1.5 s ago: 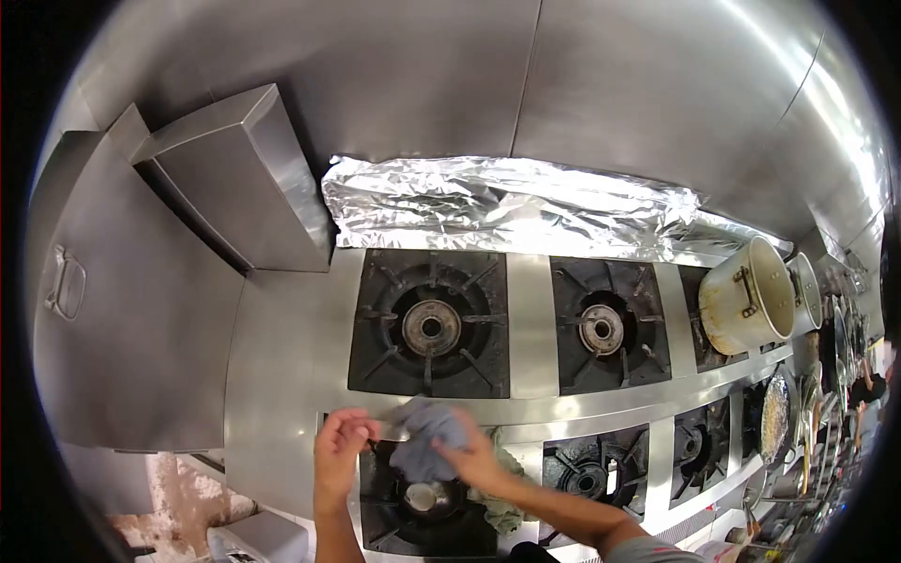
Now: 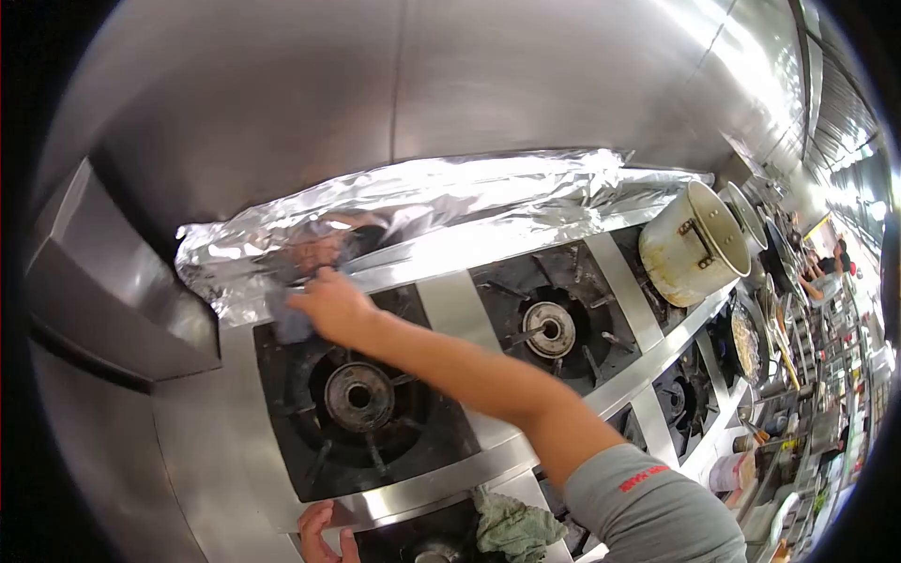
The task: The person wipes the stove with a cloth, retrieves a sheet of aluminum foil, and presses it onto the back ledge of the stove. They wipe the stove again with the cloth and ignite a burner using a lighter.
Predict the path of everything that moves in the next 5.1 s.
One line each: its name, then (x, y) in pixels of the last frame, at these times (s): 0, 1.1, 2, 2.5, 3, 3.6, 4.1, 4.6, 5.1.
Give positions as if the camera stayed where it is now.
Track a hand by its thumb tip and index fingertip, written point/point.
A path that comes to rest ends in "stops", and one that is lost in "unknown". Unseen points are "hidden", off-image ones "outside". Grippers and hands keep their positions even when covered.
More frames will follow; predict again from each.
blue-gray cloth: (291, 315) (548, 234) (225, 336) (264, 295) (235, 322) (479, 250) (600, 220) (566, 524) (572, 500)
left hand: (345, 528)/(327, 509) outside/(410, 545) outside outside outside outside/(376, 550) (424, 528)/(399, 508) (287, 304)/(284, 269) (309, 235)/(296, 196)
right hand: (323, 310)/(302, 300) (561, 239)/(560, 221) (235, 341)/(212, 327) (267, 324)/(247, 297) (248, 341)/(232, 327) (502, 266)/(483, 247) (617, 231)/(612, 220) (579, 516)/(565, 515) (511, 174)/(506, 160)

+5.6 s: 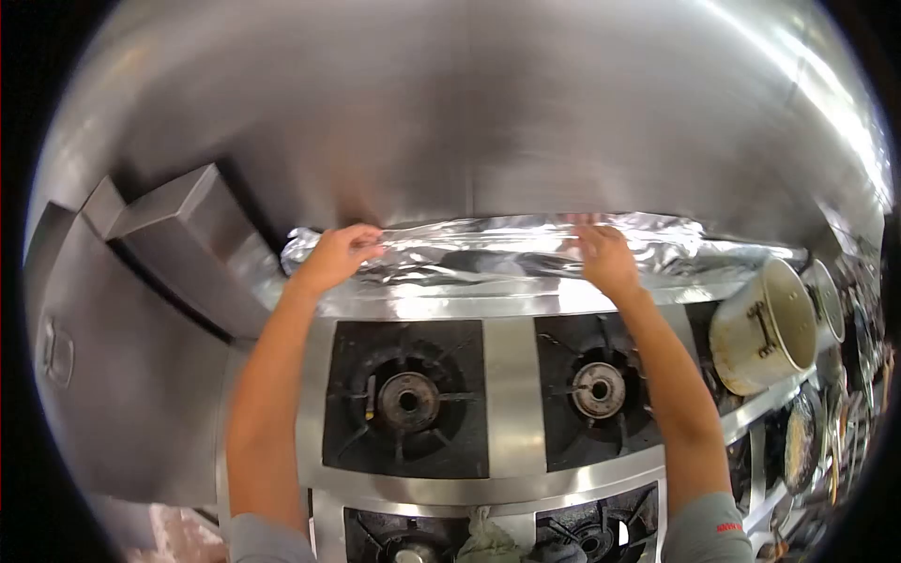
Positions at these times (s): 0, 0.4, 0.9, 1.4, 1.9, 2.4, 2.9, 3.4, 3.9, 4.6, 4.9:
aluminum foil sheet: (490, 263) (486, 266) (496, 269) (524, 263) (528, 266) (503, 269) (511, 272) (498, 270) (504, 266) (512, 264) (515, 264)
left hand: (382, 249)/(377, 234) (317, 233)/(319, 231) (313, 244)/(313, 241) (509, 248)/(516, 234) (554, 252)/(547, 232) (482, 254)/(473, 227) (487, 258)/(475, 236) (622, 263)/(626, 242) (629, 264)/(632, 229) (646, 241)/(645, 236) (646, 237)/(649, 237)
right hand: (583, 239)/(576, 232) (607, 229)/(604, 216) (611, 237)/(611, 225) (635, 248)/(630, 233) (619, 242)/(618, 231) (594, 255)/(595, 234) (593, 245)/(595, 228) (647, 254)/(648, 237) (644, 243)/(647, 228) (669, 239)/(664, 234) (674, 250)/(669, 237)

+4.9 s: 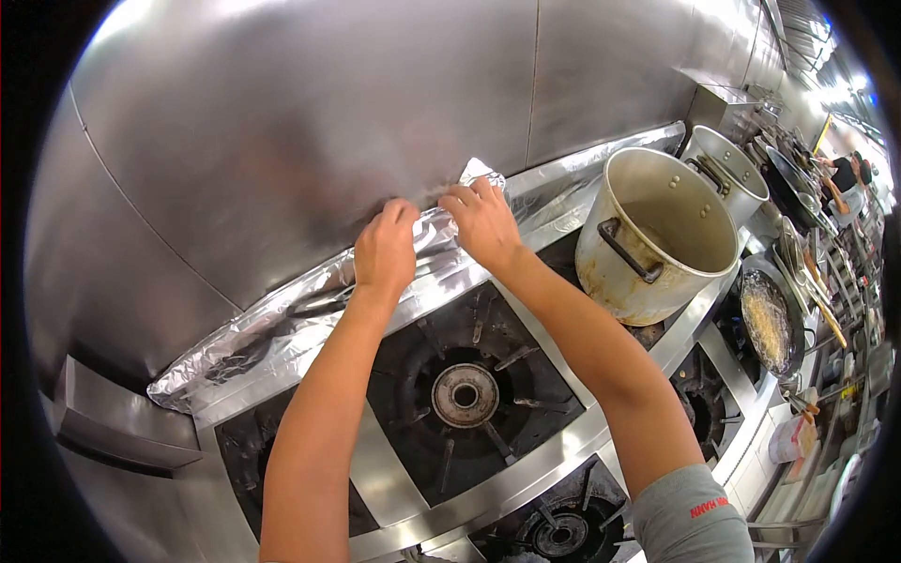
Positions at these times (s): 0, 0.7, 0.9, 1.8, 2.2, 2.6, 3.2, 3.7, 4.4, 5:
aluminum foil sheet: (335, 300) (338, 295) (343, 295) (349, 291) (353, 286) (336, 294) (311, 315) stops
left hand: (406, 222)/(413, 218) (420, 229)/(421, 208) (439, 224)/(444, 196) (456, 223)/(462, 193) (460, 221)/(464, 193) (463, 219)/(462, 195) (435, 234)/(435, 201) (209, 365)/(194, 341) (197, 514)/(182, 500) outside
right hand: (459, 214)/(445, 202) (464, 224)/(447, 201) (472, 216)/(461, 198) (500, 217)/(486, 195) (489, 206)/(477, 183) (514, 255)/(498, 220) (600, 533)/(589, 525) (579, 553)/(566, 545) outside outside

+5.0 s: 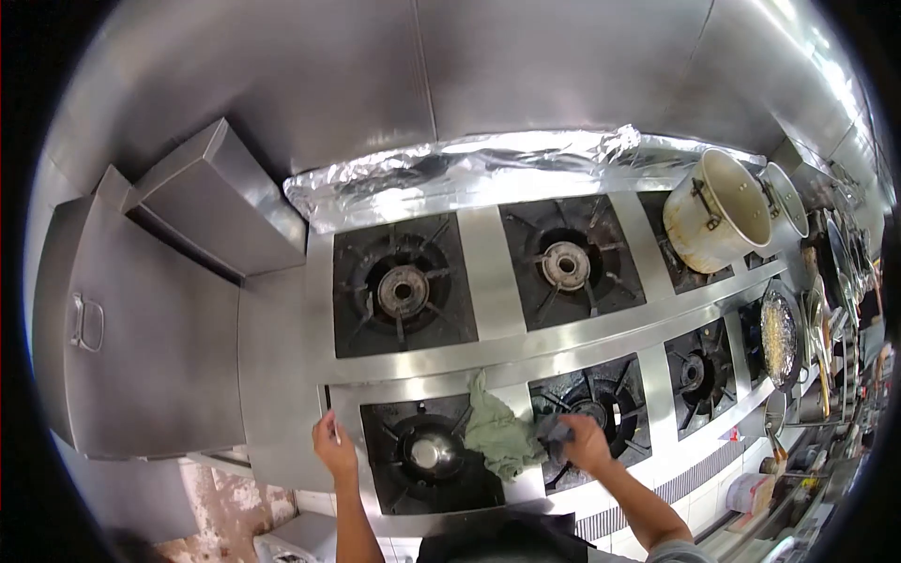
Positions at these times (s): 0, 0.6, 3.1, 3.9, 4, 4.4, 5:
blue-gray cloth: (553, 429) (614, 240) (614, 456) (595, 481) (593, 483) (586, 491) (628, 473)
left hand: (338, 423)/(331, 411) (325, 424)/(316, 415) (358, 497)/(349, 498) (398, 512)/(395, 511) (404, 512)/(402, 511) (416, 516)/(419, 508) (416, 544)/(407, 544)
right hand: (564, 435)/(563, 414) (628, 231)/(635, 210) (639, 445)/(631, 442) (602, 483)/(589, 483) (603, 481)/(590, 479) (617, 476)/(603, 473) (626, 502)/(633, 495)

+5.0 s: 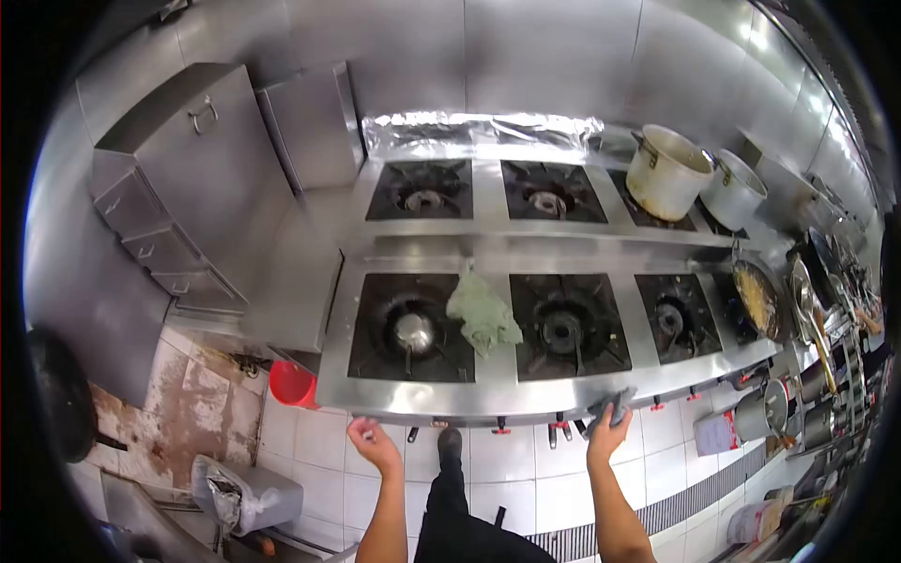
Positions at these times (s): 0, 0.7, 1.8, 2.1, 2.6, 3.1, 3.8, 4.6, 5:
blue-gray cloth: (612, 407) (572, 388) hidden hidden hidden (487, 511) (311, 379) (320, 367) (322, 366)
left hand: (372, 420)/(362, 416) (405, 404)/(401, 409) outside (435, 548)/(436, 546) (397, 539)/(396, 533) (321, 517)/(322, 512) (292, 400)/(292, 394) (300, 417)/(300, 404) (308, 411)/(314, 397)
right hand: (609, 401)/(617, 401) (559, 391)/(563, 401) outside outside outside (475, 523)/(493, 500) (319, 396)/(305, 392) (313, 408)/(313, 402) (315, 401)/(314, 396)

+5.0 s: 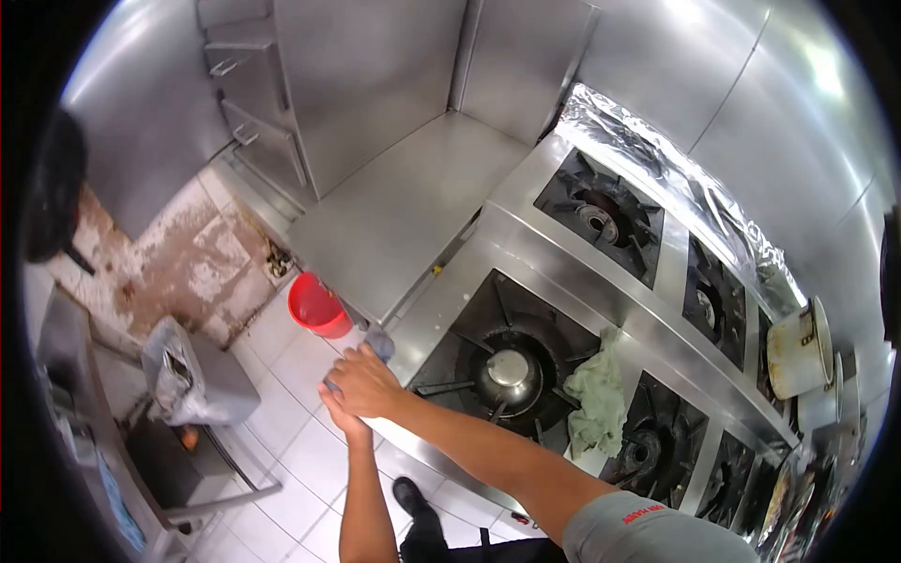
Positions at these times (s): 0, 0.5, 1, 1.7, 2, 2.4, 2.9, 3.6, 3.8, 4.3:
blue-gray cloth: (372, 348) (406, 395) (532, 503) (523, 473) (527, 476) (387, 409) (389, 412) (387, 408) (387, 411) outside
left hand: (319, 384)/(335, 368) (361, 366)/(360, 360) (366, 363)/(368, 358) (380, 393)/(403, 403) (380, 394)/(402, 403) (368, 369)/(396, 370) (374, 390)/(372, 394) (373, 381)/(367, 383) (373, 385)/(368, 390) (350, 440)/(358, 447)
right hand: (337, 388)/(338, 378) (425, 407)/(428, 395) (521, 506)/(534, 501) (504, 462)/(504, 469) (507, 460)/(509, 470) (350, 387)/(359, 387) (359, 408)/(360, 410) (365, 394)/(361, 395) (369, 411)/(361, 407) outside

